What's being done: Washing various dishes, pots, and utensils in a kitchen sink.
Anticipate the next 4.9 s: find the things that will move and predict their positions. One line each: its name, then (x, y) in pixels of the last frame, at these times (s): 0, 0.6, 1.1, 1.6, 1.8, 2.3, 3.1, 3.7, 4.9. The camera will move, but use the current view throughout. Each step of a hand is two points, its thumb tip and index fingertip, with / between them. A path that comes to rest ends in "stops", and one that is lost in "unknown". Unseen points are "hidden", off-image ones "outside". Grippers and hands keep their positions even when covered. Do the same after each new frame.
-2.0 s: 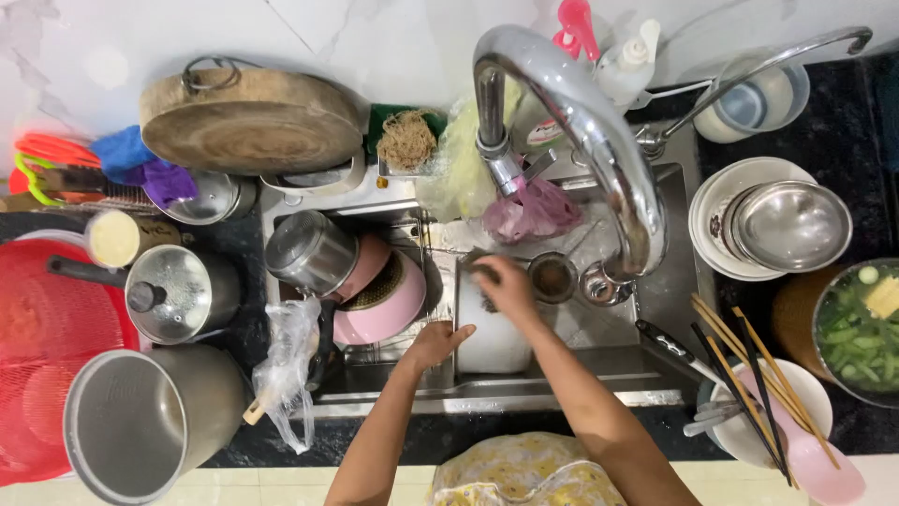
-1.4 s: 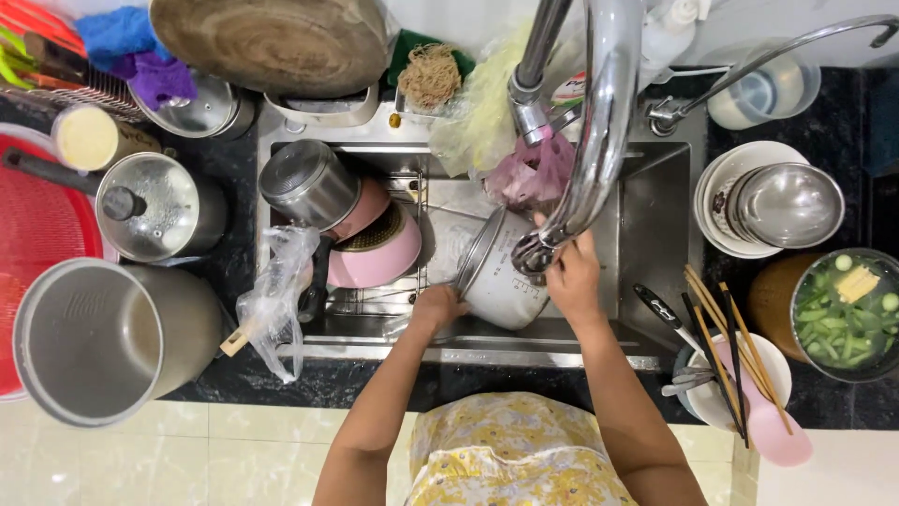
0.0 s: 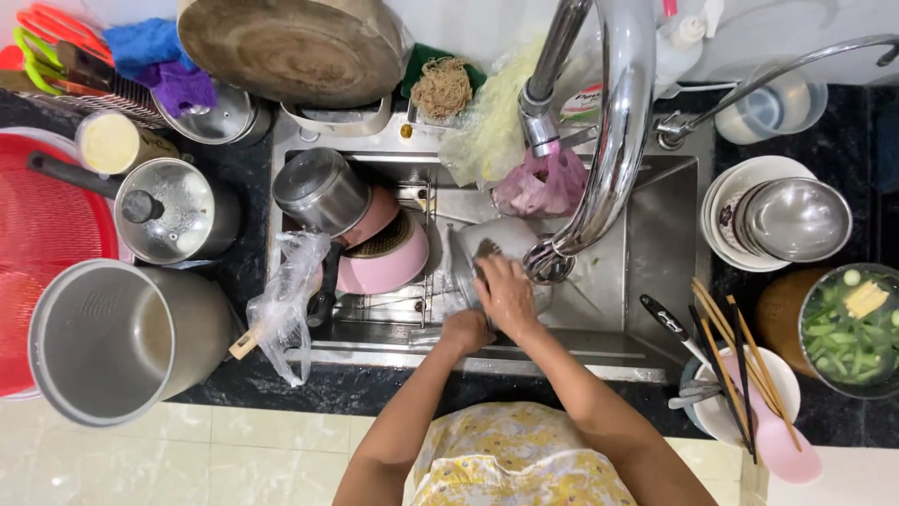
grey metal rice cooker pot: (494, 267) (509, 267) (499, 293) (488, 289) (501, 298) (471, 299) (485, 291) (485, 287) (491, 284)
dark steel wool scourer: (486, 256) hidden hidden hidden (555, 270) (527, 289) (593, 279) (594, 231) (594, 231)
left hand: (493, 340)/(481, 329) (488, 320)/(475, 312) (477, 316)/(463, 315) (495, 305)/(486, 309) (473, 293)/(478, 300) (435, 291)/(440, 285) (484, 291)/(469, 308) (509, 336)/(496, 324) (546, 207)/(545, 201)
right hand: (477, 280)/(480, 260) (487, 267)/(490, 263) (498, 255)/(505, 238) (552, 275)/(541, 268) (568, 254)/(546, 250) (537, 263)/(525, 258) (614, 260)/(602, 267) (552, 264)/(550, 260) (577, 246)/(556, 252)

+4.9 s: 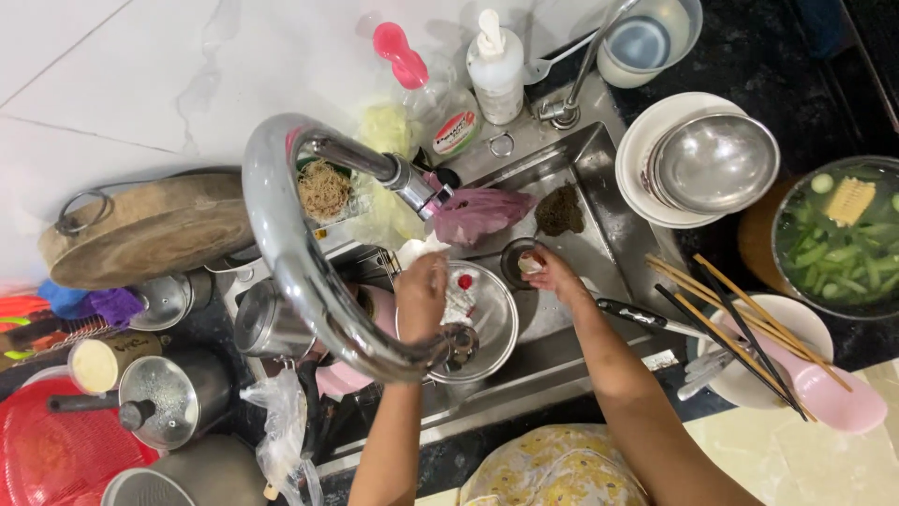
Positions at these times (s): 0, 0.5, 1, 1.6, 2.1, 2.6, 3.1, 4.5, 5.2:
grey metal rice cooker pot: (466, 322) (466, 322) (458, 329) (448, 322) (447, 319) (443, 319) (451, 317) (493, 339) (486, 345)
orange and white food scrap: (528, 263) (536, 285) (535, 292) (765, 303) (839, 257) (835, 260) (822, 297) hidden hidden
left hand: (446, 261)/(445, 253) (455, 191)/(448, 171) (418, 288)/(414, 268) (427, 337)/(435, 329) (426, 341)/(434, 333) (413, 348)/(410, 336) (408, 358)/(381, 343) (432, 380)/(419, 336) (433, 385)/(415, 337)
right hand: (539, 244)/(527, 255) (550, 268)/(529, 276) (523, 296)/(529, 275) (780, 288)/(770, 272) (843, 240)/(860, 261) (859, 241)/(864, 256) (589, 341)/(579, 318) (504, 341)/(476, 334) (514, 340)/(506, 334)

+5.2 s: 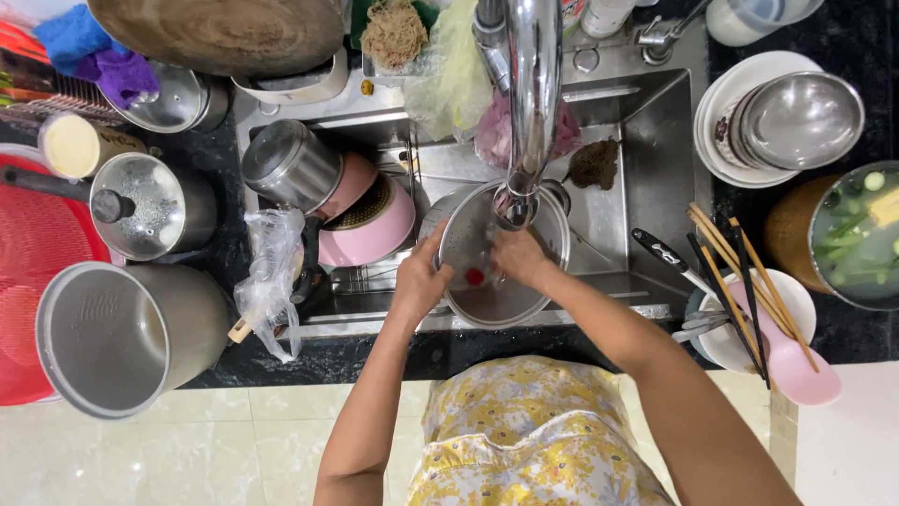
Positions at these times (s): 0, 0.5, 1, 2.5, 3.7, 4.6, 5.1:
dark steel wool scourer: (593, 164) (593, 164) (593, 164) (593, 164) (593, 164) (595, 186) (510, 284)
small round red piece: (475, 277) (475, 277) (485, 264) (576, 257) hidden hidden hidden
left hand: (446, 270)/(444, 215) (452, 267)/(449, 214) (448, 266)/(446, 216) (434, 255)/(429, 221) (440, 251)/(432, 236) (447, 275)/(436, 258) (455, 261)/(444, 253)
right hand: (515, 267)/(507, 260) (495, 278)/(477, 274) (496, 271)/(483, 250) (581, 230)/(565, 236) (596, 194)/(612, 179) (607, 203)/(610, 198) (517, 252)/(524, 248)

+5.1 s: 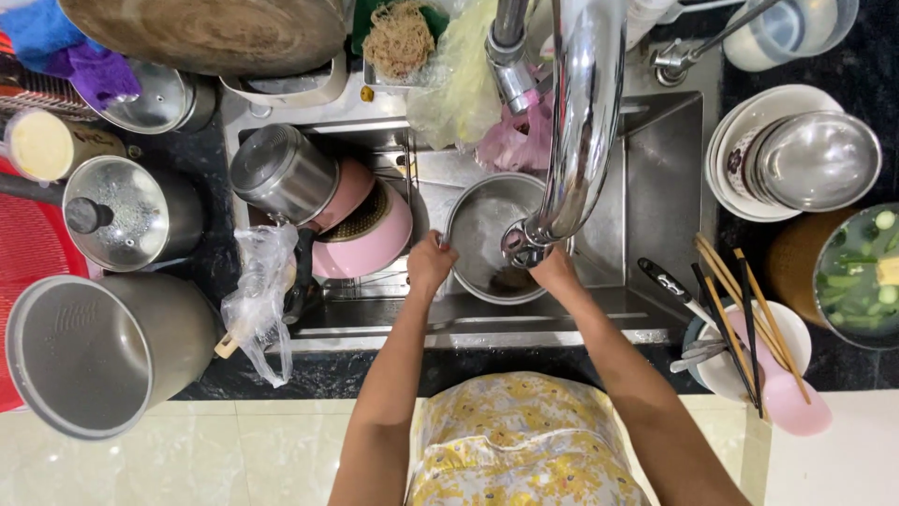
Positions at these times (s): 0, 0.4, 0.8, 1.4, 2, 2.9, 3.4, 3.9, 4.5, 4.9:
grey metal rice cooker pot: (506, 239) (480, 237) (504, 224) (492, 224) (496, 224) (509, 228) (525, 241) (525, 241) (525, 241) (512, 233)
dark steel wool scourer: (511, 280) (488, 259) (493, 254) (493, 249) (494, 243) (503, 251) (502, 276) stops
small clear plastic cup: hidden hidden hidden hidden hidden hidden (446, 265) (417, 255) (420, 238) (422, 226)
left hand: (454, 253)/(442, 244) (466, 251)/(471, 227) (453, 238)/(454, 211) (460, 258)/(462, 234) (469, 227)/(486, 187) (468, 230)/(485, 198) (453, 222)/(451, 221) (427, 249)/(420, 254) (476, 246)/(456, 234) (457, 247)/(455, 212)
right hand: (519, 247)/(525, 242) (508, 263)/(488, 247) (502, 261)/(505, 257) (509, 263)/(499, 241) (489, 274)/(487, 265) (513, 265)/(517, 257) (523, 289)/(506, 284) (515, 290)/(504, 285) (517, 291)/(504, 288) (535, 278)/(527, 274)

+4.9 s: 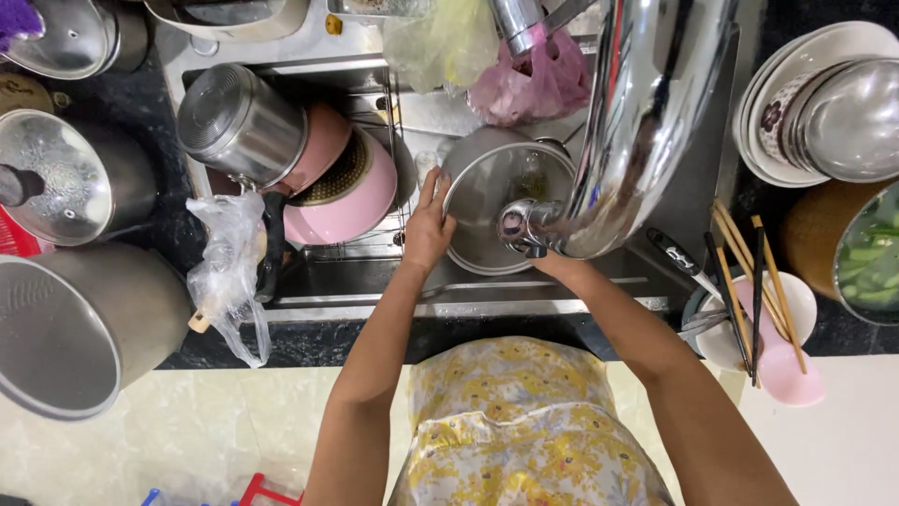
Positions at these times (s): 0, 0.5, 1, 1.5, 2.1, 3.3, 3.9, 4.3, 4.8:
grey metal rice cooker pot: (508, 201) (508, 200) (506, 197) (498, 194) (490, 189) (497, 184) stops
dark steel wool scourer: (491, 238) (488, 230) (487, 230) (488, 236) (489, 203) (491, 210) (512, 197) (527, 189) (508, 194)
small clear plastic cup: (412, 206) (415, 188) (415, 188) (415, 188) (415, 188) hidden hidden hidden hidden
left hand: (448, 218)/(446, 178) (450, 227)/(447, 183) (453, 229)/(449, 184) (452, 229)/(460, 184) (445, 231)/(435, 183) (449, 235)/(430, 187) stops
right hand: (529, 245)/(521, 239) (504, 262)/(480, 252) (504, 259)/(477, 249) (486, 262)/(472, 257) (489, 229)/(477, 220) (482, 238)/(479, 235) (503, 226)/(497, 219) (516, 199)/(517, 181) (499, 200)/(510, 181)

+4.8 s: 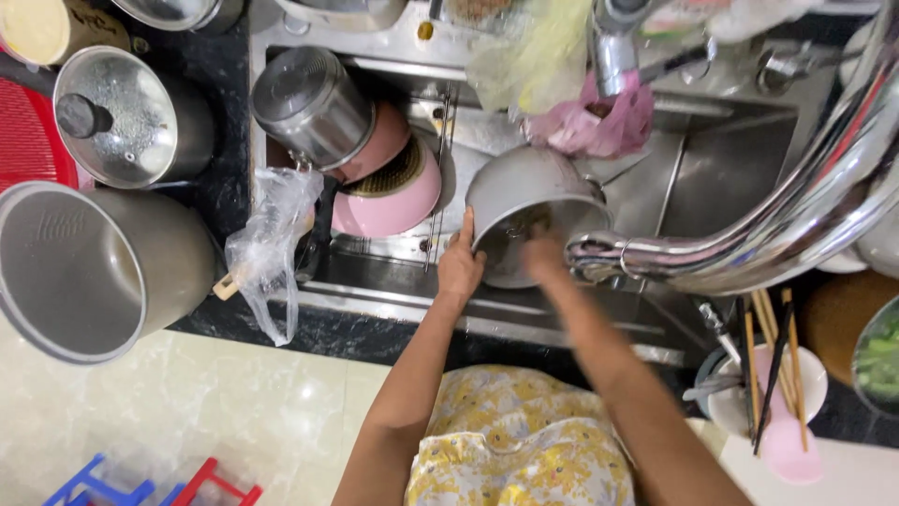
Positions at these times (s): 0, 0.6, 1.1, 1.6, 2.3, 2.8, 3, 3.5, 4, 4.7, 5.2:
dark steel wool scourer: (535, 229) (518, 244) (523, 239) (528, 238) (531, 245) (525, 240) (526, 248) (535, 241) (544, 245) (536, 243) (504, 253)
left hand: (479, 255)/(468, 204) (472, 255)/(468, 207) (464, 251)/(451, 211) (475, 252)/(471, 203) (476, 255)/(469, 206) (476, 256)/(469, 207) (480, 260)/(471, 210) (478, 260)/(468, 211) (480, 263)/(470, 217) stops
right hand: (526, 233)/(540, 217) (505, 282)/(502, 280) (531, 269)/(525, 263) (536, 276)/(523, 260) (540, 250)/(539, 251) (519, 281)/(518, 276) (529, 282)/(529, 277) (537, 268)/(533, 270) (538, 275)/(537, 266) (521, 277)/(519, 269) (506, 269)/(504, 263)

